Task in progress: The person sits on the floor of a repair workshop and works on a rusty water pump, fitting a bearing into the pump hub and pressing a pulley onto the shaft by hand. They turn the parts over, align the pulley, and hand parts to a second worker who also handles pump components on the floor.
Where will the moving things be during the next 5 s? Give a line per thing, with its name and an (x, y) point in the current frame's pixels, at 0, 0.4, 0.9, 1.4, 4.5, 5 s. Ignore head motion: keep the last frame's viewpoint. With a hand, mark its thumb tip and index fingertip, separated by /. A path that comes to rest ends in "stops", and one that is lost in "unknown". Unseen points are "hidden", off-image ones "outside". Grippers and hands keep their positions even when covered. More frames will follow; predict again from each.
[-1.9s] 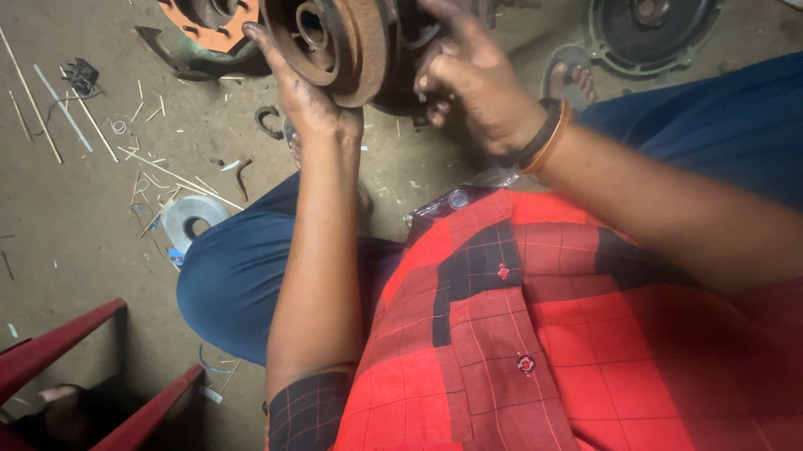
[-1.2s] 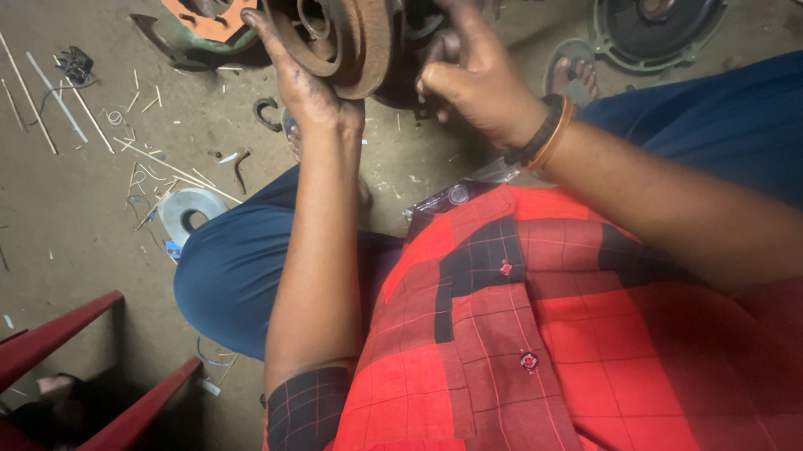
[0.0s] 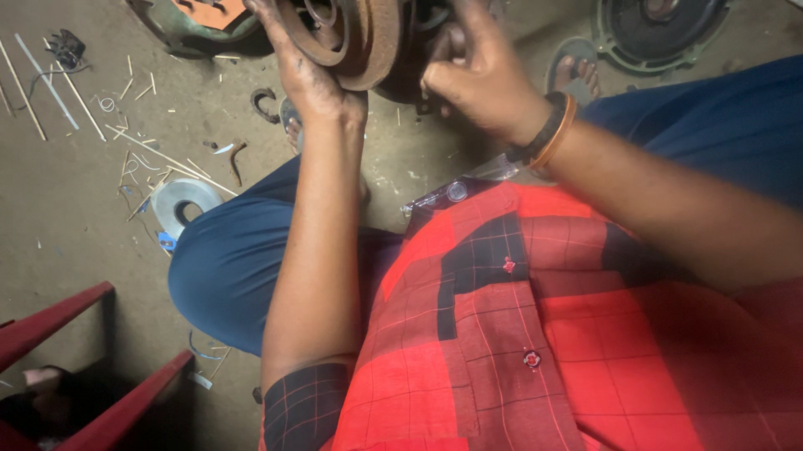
rusty round pump impeller (pulley): (340, 19) (345, 21) (344, 24) (334, 23) (349, 37) (341, 33)
left hand: (260, 14)/outside (264, 16)/outside (265, 22)/outside (257, 22)/outside (268, 26)/(300, 9) (266, 23)/outside
right hand: (430, 74)/outside (427, 70)/outside (427, 59)/(425, 24) (445, 75)/outside unknown

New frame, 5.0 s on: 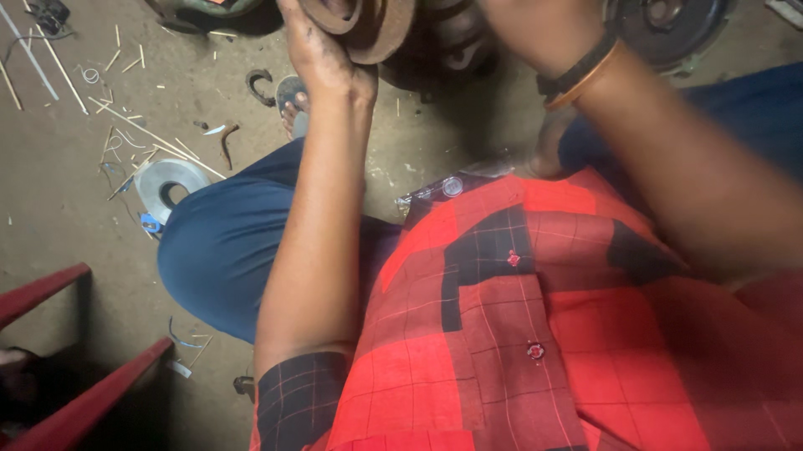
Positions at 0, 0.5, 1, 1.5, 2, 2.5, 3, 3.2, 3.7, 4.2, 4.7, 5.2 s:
rusty round pump impeller (pulley): (356, 13) (373, 10) outside outside outside outside outside outside outside outside outside outside

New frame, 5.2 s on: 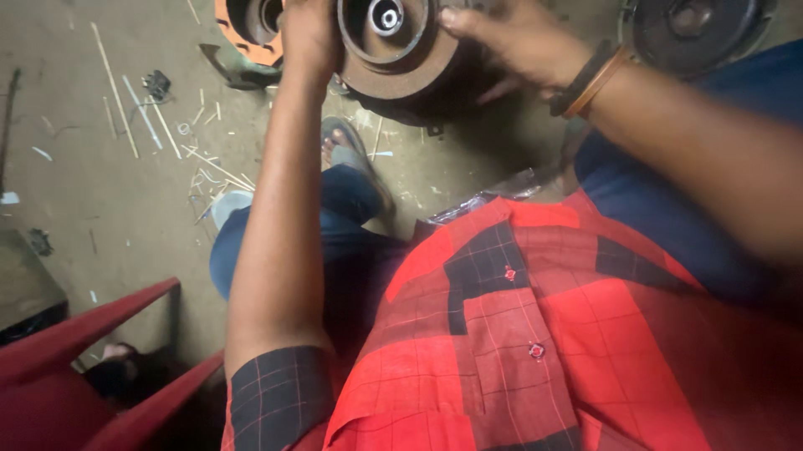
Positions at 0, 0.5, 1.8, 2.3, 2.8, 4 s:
rusty round pump impeller (pulley): (394, 28) (383, 7) (175, 91) (175, 117) (239, 119) (278, 93)
left hand: outside outside (166, 41)/(180, 43) (174, 70)/(176, 62) (193, 73)/(180, 57) (206, 76)/(161, 50)
right hand: (454, 18)/(462, 8) outside unknown

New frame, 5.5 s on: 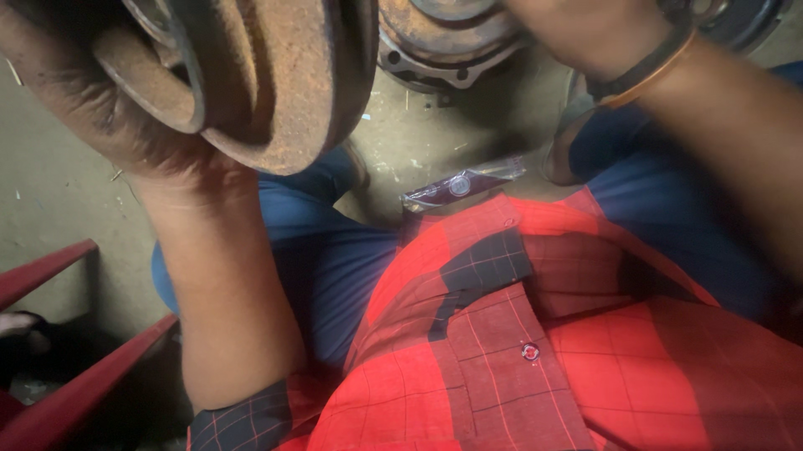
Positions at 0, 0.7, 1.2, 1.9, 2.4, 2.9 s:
rusty round pump impeller (pulley): (245, 60) (247, 66) (257, 60) (268, 38) outside (538, 67)
left hand: (59, 28)/outside (69, 41)/outside (74, 48)/outside (57, 8)/outside outside (512, 12)/outside

